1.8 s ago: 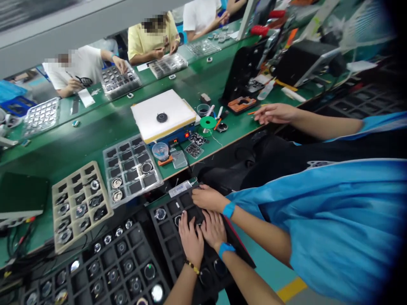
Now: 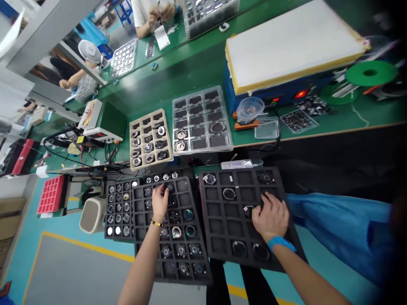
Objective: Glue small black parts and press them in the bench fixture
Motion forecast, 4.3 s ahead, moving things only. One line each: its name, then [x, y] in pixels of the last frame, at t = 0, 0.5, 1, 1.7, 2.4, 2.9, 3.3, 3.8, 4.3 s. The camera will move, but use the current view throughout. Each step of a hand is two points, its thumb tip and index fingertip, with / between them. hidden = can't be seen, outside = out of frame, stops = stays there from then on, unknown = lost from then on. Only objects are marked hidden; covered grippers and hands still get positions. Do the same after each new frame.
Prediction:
round black watch case: [163, 191] [167, 190] [162, 194] [170, 210] [181, 189] [217, 133] [275, 44] [278, 46] [278, 46]
left hand: [166, 189]/[165, 185] [171, 192]/[168, 186] [166, 194]/[163, 194] [171, 209]/[172, 202] [186, 189]/[180, 185] unknown

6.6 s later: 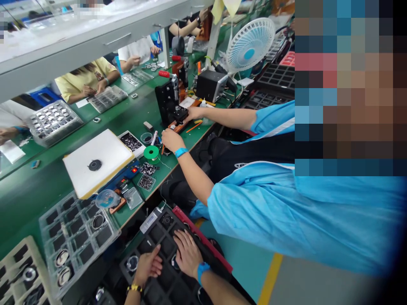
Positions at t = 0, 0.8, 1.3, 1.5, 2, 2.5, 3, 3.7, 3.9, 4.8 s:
right hand: [177, 238]/[176, 228] [176, 251]/[172, 237] stops

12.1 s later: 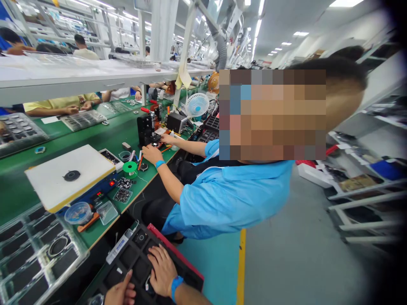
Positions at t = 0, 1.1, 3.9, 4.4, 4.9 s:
right hand: [148, 274]/[146, 257] [150, 274]/[145, 257] [152, 273]/[144, 260] [150, 271]/[144, 254] [160, 191]/[156, 199]

